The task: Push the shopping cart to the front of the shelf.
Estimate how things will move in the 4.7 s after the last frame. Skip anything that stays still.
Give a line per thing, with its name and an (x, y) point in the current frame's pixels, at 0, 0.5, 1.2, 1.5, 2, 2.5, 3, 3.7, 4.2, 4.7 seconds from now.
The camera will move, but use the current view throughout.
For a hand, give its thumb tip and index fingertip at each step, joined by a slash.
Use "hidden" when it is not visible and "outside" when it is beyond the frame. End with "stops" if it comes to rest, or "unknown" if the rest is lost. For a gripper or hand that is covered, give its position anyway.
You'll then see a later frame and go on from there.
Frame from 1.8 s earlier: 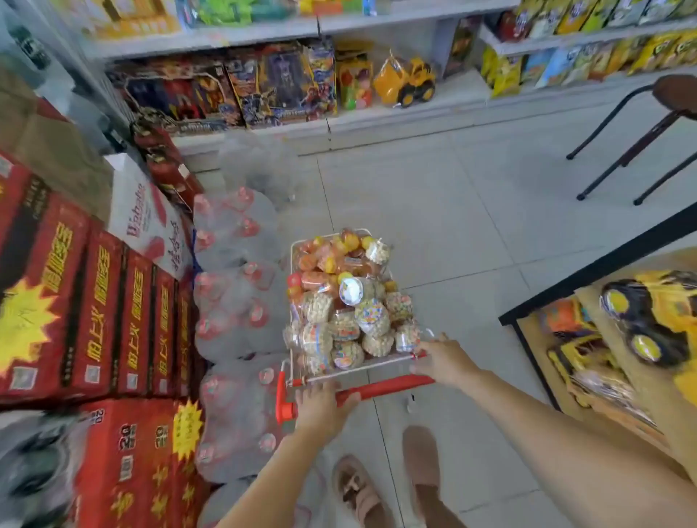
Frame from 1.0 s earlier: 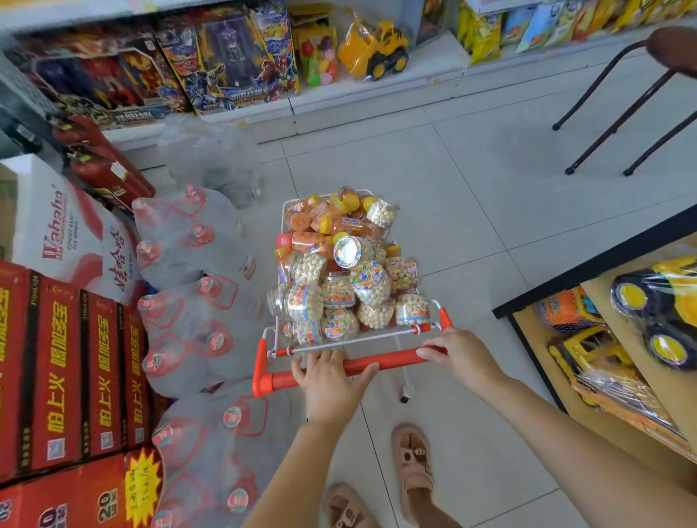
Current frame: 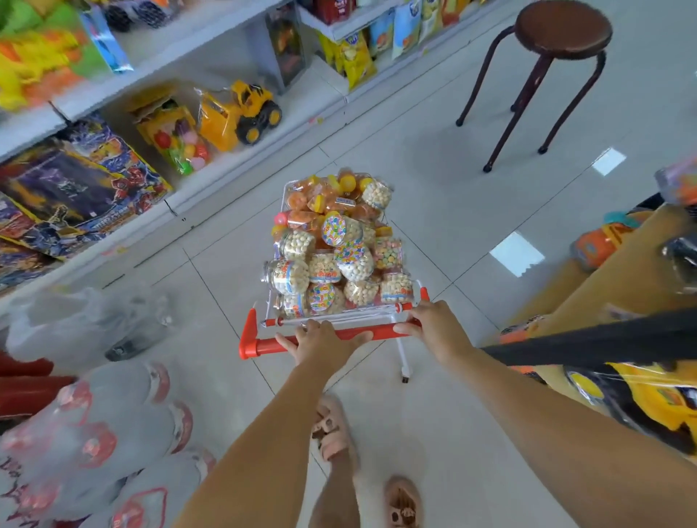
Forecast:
small shopping cart with red handle: (335, 267) (360, 206) (384, 133) (394, 114) (410, 90) (433, 62) (453, 43) (486, 36) (487, 38) (475, 37)
left hand: (370, 330)/(326, 331) (384, 198)/(347, 209) (406, 82)/(373, 100) (422, 47)/(389, 67) outside/(398, 14) outside outside outside outside outside
right hand: (393, 328)/(410, 327) (414, 200)/(420, 194) (442, 79)/(437, 82) (453, 47)/(448, 48) (453, 20)/(450, 25) outside outside outside outside outside

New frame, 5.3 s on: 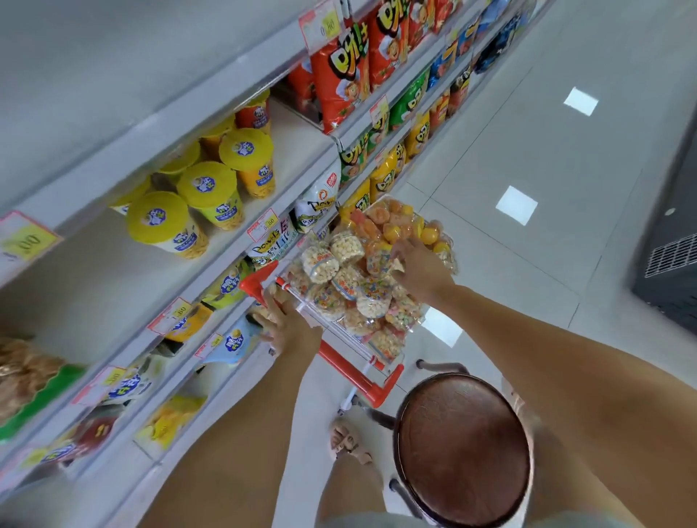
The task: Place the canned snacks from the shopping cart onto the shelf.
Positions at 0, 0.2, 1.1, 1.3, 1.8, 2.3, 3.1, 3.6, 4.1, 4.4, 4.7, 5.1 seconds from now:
small shopping cart with red handle: (359, 285) (359, 292) (335, 336) (317, 349) (303, 368) (286, 321) stops
small clear snack jar with colorful lid: (374, 297) (374, 297) (323, 357) (307, 373) (269, 394) (213, 294) (83, 254) (62, 245) (30, 238) (20, 235) (14, 230) (14, 230)
small clear snack jar with colorful lid: (319, 262) (319, 262) (319, 262) (319, 262) (319, 262) (215, 353) (62, 297) (27, 278) outside outside outside outside
left hand: (315, 327)/(286, 302) (309, 334)/(290, 312) (256, 407)/(223, 370) (236, 420)/(199, 388) (209, 447)/(172, 417) (218, 347)/(206, 361) (76, 288)/(30, 306) (40, 283)/(24, 288) (23, 279)/outside (40, 284)/outside (45, 284)/outside (58, 293)/(28, 274)
right hand: (396, 270)/(393, 255) (369, 287)/(354, 262) (341, 362)/(300, 347) (321, 375)/(282, 364) (276, 404)/(244, 385) (207, 302)/(192, 277) (102, 273)/(51, 244) (70, 253)/(75, 219) (52, 256)/(56, 239) (71, 251)/(48, 237) (70, 249)/(41, 233) (79, 260)/(55, 246)

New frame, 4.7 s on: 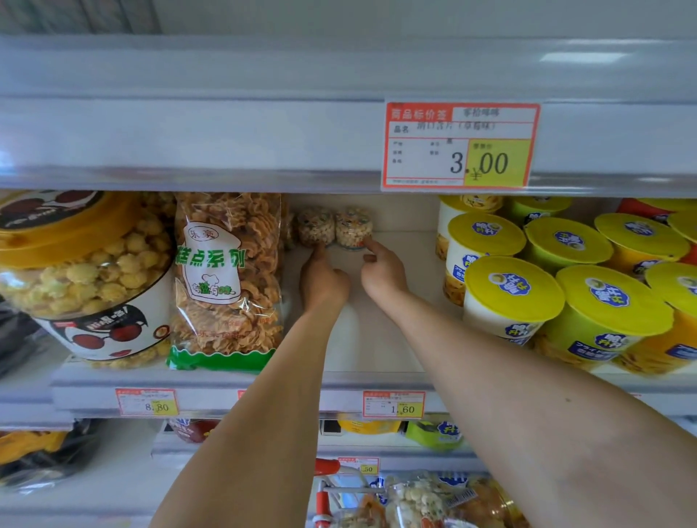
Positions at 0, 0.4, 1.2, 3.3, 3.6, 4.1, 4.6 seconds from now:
small clear snack jar with colorful lid: (417, 501) (417, 501) (443, 514) (354, 253) stops
small clear snack jar with colorful lid: hidden hidden outside (314, 250) stops
small clear snack jar with colorful lid: outside outside outside outside outside (352, 513) (344, 495)
left hand: (329, 274)/(320, 238) (332, 287)/(330, 258) outside (315, 278)/(299, 266) (339, 307)/(336, 295) outside/(341, 526) outside
right hand: (372, 263)/(365, 238) (370, 276)/(364, 254) outside/(487, 488) (362, 272)/(377, 257) (362, 303)/(373, 285) (457, 523)/(461, 498) outside

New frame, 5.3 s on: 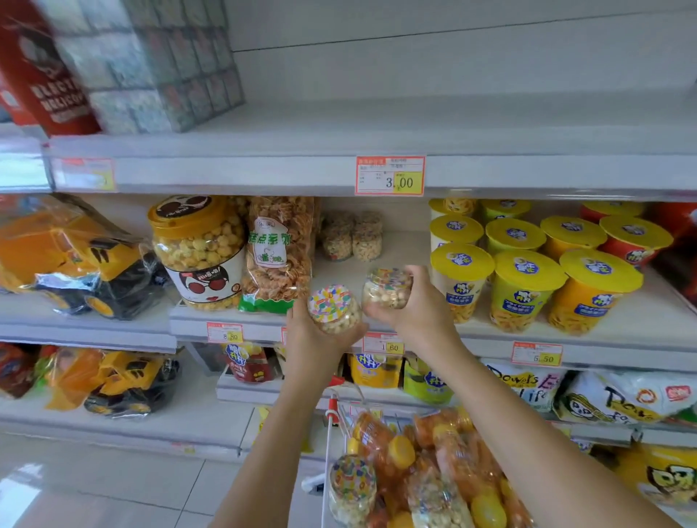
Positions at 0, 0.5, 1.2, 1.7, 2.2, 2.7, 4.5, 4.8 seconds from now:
small clear snack jar with colorful lid: (367, 244) (367, 244) (367, 244) (367, 244) (365, 246) (393, 255) (378, 248) (374, 251)
small clear snack jar with colorful lid: (388, 288) (387, 277) (385, 284) (371, 286) (366, 285) stops
small clear snack jar with colorful lid: (333, 308) (345, 283) (352, 288) (341, 281) (325, 271) (324, 270) hidden hidden
left hand: (367, 326)/(325, 299) (366, 292)/(331, 278) (360, 302)/(343, 259) (346, 294)/(338, 254) (359, 285)/(364, 270) (359, 283)/(364, 268) (380, 241)/(372, 228) (377, 248)/(370, 229)
right hand: (362, 304)/(399, 267) (370, 287)/(402, 262) (398, 293)/(386, 255) (386, 286)/(369, 255) (350, 233)/(370, 226) (372, 251)/(392, 236) (366, 216)/(374, 211) (354, 211)/(366, 210)

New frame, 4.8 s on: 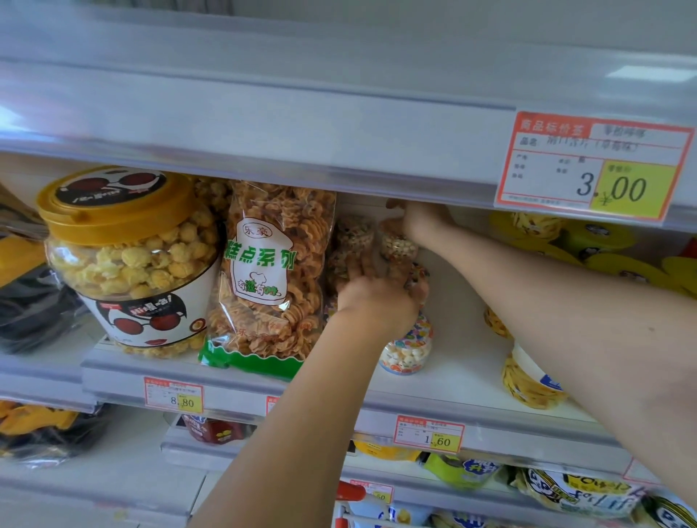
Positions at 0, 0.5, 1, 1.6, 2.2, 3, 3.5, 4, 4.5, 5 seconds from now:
small clear snack jar with colorful lid: (412, 283) (410, 283) (400, 268) (397, 262) stops
small clear snack jar with colorful lid: (348, 267) (349, 268) (345, 259) (355, 248) (355, 257) stops
small clear snack jar with colorful lid: (406, 343) (406, 343) (406, 343) (406, 343) (402, 331) (396, 293) stops
small clear snack jar with colorful lid: hidden hidden (363, 339) (363, 339) (353, 318) (353, 285) stops
small clear snack jar with colorful lid: outside outside outside outside outside outside outside outside (374, 342) (373, 351)
small clear snack jar with colorful lid: hidden hidden hidden hidden hidden hidden outside outside (451, 337) (433, 350)
left hand: (422, 280)/(408, 249) (412, 283)/(400, 252) (402, 263)/(391, 240) (360, 266)/(358, 261) (380, 358)/(364, 303) (371, 337)/(364, 277) outside outside (389, 369)/(372, 300) (386, 364)/(380, 300)
right hand: (380, 219)/(393, 218) (366, 232)/(369, 228) (378, 220)/(382, 222) (411, 260)/(396, 243) (407, 344)/(398, 290) (389, 314)/(417, 268) outside outside (474, 333)/(432, 303) (425, 357)/(450, 303)

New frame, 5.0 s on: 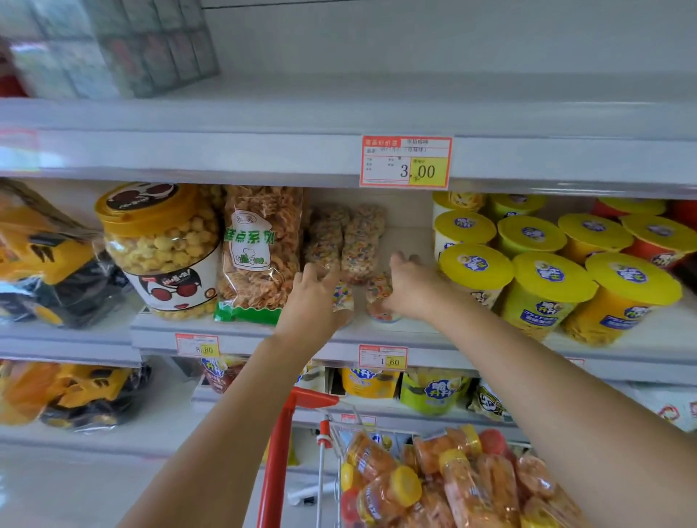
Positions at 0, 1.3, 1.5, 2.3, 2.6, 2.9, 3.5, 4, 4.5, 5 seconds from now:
small clear snack jar with colorful lid: (339, 302) (321, 290) (321, 290) (321, 290) (321, 290) (321, 290) (321, 290) (321, 290) (321, 290) hidden
small clear snack jar with colorful lid: (382, 297) (361, 289) (361, 289) (361, 289) (361, 289) (361, 289) (361, 289) (361, 289) (361, 289) hidden
small clear snack jar with colorful lid: outside outside outside outside outside outside outside (358, 447) (325, 333) (318, 310)
small clear snack jar with colorful lid: outside outside outside outside outside outside outside (445, 401) (386, 329) (368, 294)
left hand: (347, 308)/(342, 264) (341, 239)/(333, 232) (330, 233)/(329, 232) (362, 375)/(359, 391) outside outside outside/(370, 507) (360, 426)/(367, 414) (319, 322)/(331, 321) (302, 293)/(336, 295)
right hand: (375, 301)/(395, 263) (390, 250)/(391, 251) (377, 232)/(371, 242) (387, 324)/(389, 331) outside/(455, 524) outside outside (472, 385)/(449, 379) (387, 287)/(381, 311) (362, 321)/(360, 303)

